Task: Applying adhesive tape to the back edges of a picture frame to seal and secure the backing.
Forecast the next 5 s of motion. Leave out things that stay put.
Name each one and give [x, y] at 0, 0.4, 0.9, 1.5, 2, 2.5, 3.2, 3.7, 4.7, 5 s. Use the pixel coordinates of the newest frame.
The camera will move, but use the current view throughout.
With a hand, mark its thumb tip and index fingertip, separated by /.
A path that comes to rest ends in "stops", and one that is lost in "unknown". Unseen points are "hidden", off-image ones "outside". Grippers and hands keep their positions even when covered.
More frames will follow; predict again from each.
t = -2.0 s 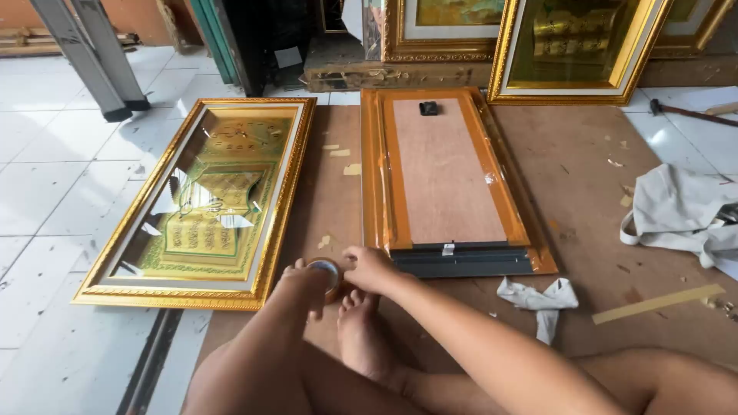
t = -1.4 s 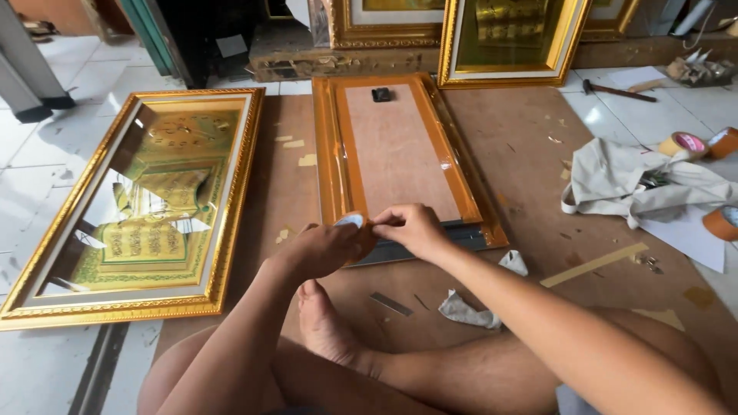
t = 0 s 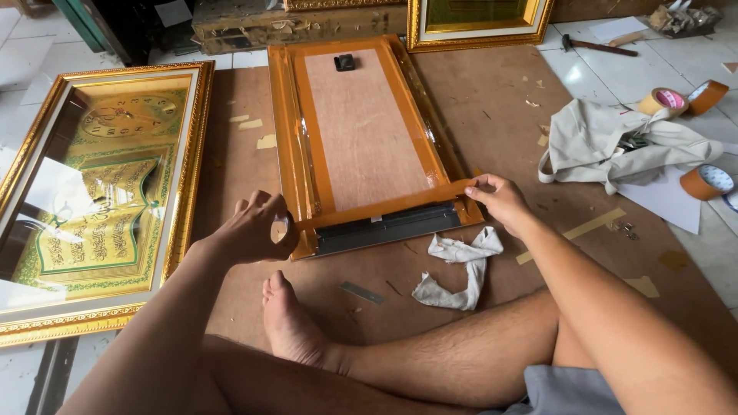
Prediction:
left hand: [290, 252]/[284, 215] [296, 258]/[288, 214] [301, 260]/[289, 218] [303, 252]/[287, 213] [304, 254]/[288, 214] [301, 261]/[292, 219] stops
right hand: [465, 192]/[469, 186] [466, 204]/[469, 181] [465, 207]/[468, 188] [462, 204]/[465, 187] [462, 203]/[464, 185] [466, 204]/[469, 187] [463, 200]/[465, 183] [461, 195]/[459, 179] [458, 210]/[459, 198] [455, 209]/[459, 192]

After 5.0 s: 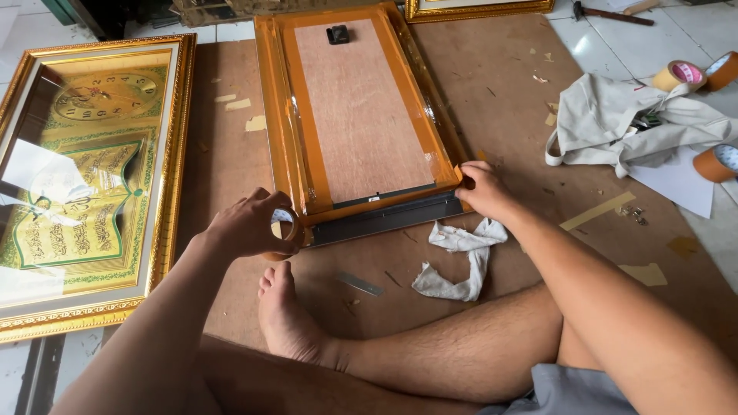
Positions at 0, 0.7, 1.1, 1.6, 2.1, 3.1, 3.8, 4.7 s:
metal cutter blade: [360, 284] [360, 284] [360, 284] [360, 284] [360, 284] [360, 284] [367, 291] [316, 229]
left hand: [296, 251]/[287, 206] [299, 248]/[285, 206] [297, 246]/[281, 208] [301, 244]/[281, 206] [299, 246]/[284, 205] [298, 252]/[283, 192] [295, 254]/[272, 197] [292, 250]/[275, 209]
right hand: [457, 194]/[461, 175] [452, 194]/[464, 185] [454, 195]/[466, 184] [454, 196]/[467, 176] [372, 213]/[356, 184] [392, 205]/[381, 183] [354, 283]/[358, 274] [312, 231]/[316, 229]

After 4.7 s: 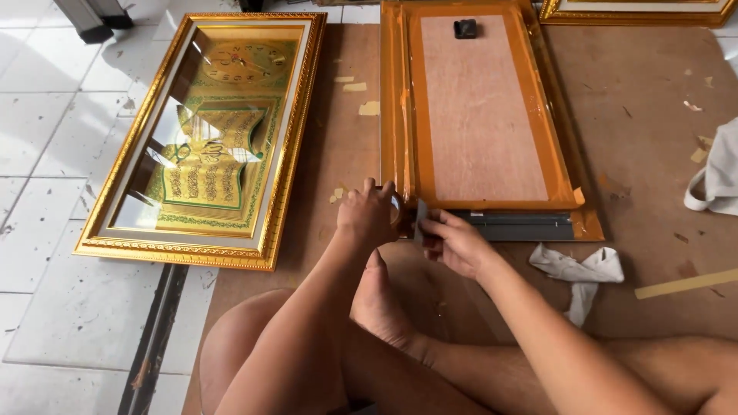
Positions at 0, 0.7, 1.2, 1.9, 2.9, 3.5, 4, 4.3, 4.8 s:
brown packing tape roll: [395, 211] [373, 198] [375, 200] [382, 201] [365, 215] [372, 217] [345, 205] stops
metal cutter blade: [421, 220] [410, 234] [405, 233] [399, 231] [444, 274] [454, 264] stops
left hand: [394, 236]/[385, 193] [381, 220]/[362, 182] [377, 219]/[365, 182] [381, 216]/[377, 184] [360, 242]/[368, 196] [396, 221]/[396, 197] [413, 211]/[408, 202] [411, 201]/[408, 195] [406, 197]/[406, 170]
right hand: [419, 222]/[423, 220] [410, 236]/[411, 233] [410, 227]/[406, 228] [404, 223]/[401, 225] [453, 269]/[443, 266] [614, 182]/[620, 181] [584, 209]/[596, 196] stops

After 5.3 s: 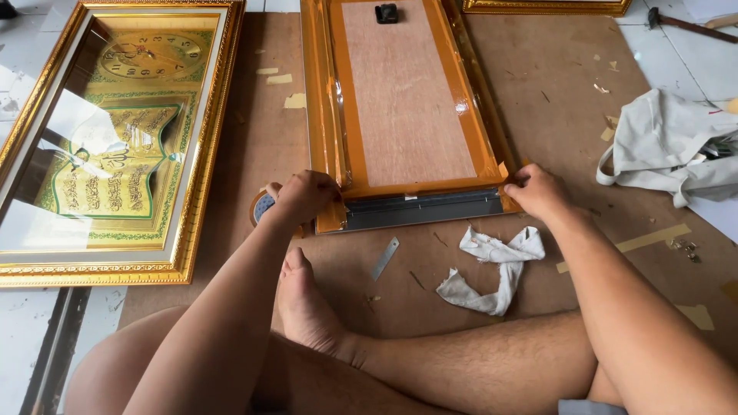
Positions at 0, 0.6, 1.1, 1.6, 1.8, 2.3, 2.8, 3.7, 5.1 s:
left hand: [330, 192]/[338, 191] [336, 194]/[338, 196] [341, 189]/[338, 201] [360, 191]/[345, 203] [366, 191]/[348, 203] [364, 193]/[348, 206] [367, 192]/[351, 208] [354, 188]/[339, 205] [346, 215]/[348, 196]
right hand: [506, 190]/[518, 180] [506, 189]/[518, 181] [503, 188]/[516, 180] [504, 189]/[516, 181] [505, 187]/[517, 179] [503, 168]/[499, 170] [490, 176]/[497, 178] [491, 162]/[496, 178] [500, 193]/[498, 178]

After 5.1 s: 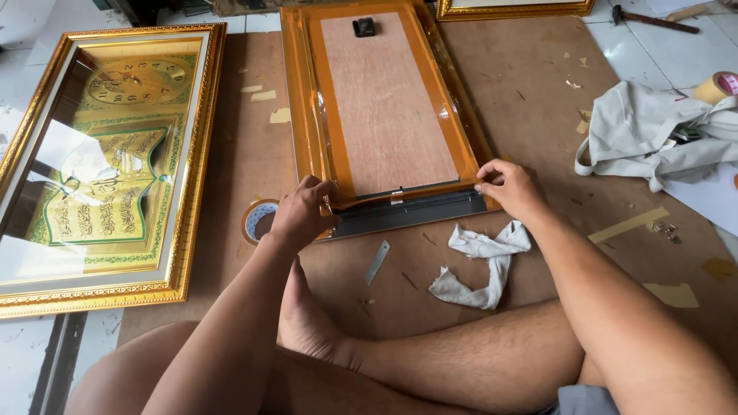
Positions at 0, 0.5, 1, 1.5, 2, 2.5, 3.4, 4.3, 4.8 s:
small white rag: [484, 263] [484, 263] [484, 263] [477, 275] [462, 260] [389, 235] [394, 240] [421, 246] [421, 246]
left hand: [333, 222]/[334, 203] [340, 203]/[333, 200] [342, 200]/[323, 189] [338, 200]/[326, 175] [339, 202]/[328, 177] [330, 199]/[327, 178] [333, 205]/[338, 184] [344, 222]/[334, 181] [342, 224]/[328, 180]
right hand: [482, 190]/[479, 176] [475, 183]/[478, 177] [488, 172]/[497, 169] [468, 264]/[462, 254] [441, 223]/[437, 187] [371, 221]/[361, 196] [354, 227]/[346, 202] [407, 227]/[388, 199] [385, 201]/[382, 198]

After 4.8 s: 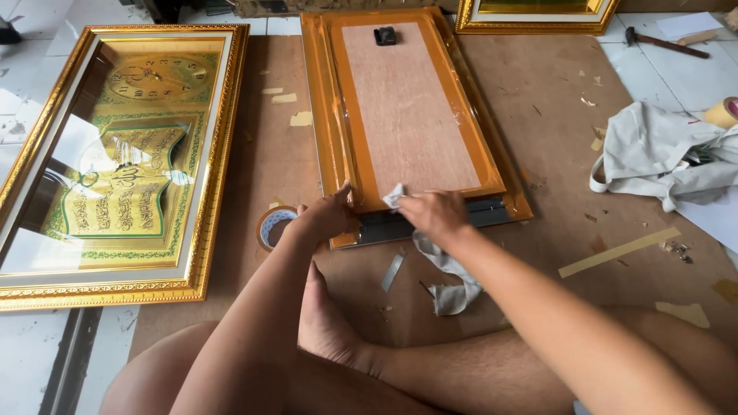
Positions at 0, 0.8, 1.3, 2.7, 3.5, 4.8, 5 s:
brown packing tape roll: [278, 228] [278, 228] [289, 223] [407, 193] [310, 189] [396, 193] [396, 191]
small white rag: [438, 254] [472, 249] [478, 279] stops
left hand: [361, 228]/[348, 184] [356, 223]/[349, 190] [301, 247]/[294, 237] [427, 214]/[412, 198] [316, 211]/[305, 177] [395, 212]/[391, 190] [396, 214]/[388, 189]
right hand: [404, 207]/[401, 204] [474, 203]/[468, 201] [469, 266]/[477, 255] [420, 190]/[426, 186] [566, 125]/[566, 137] [461, 171]/[451, 172] [464, 165]/[458, 165]

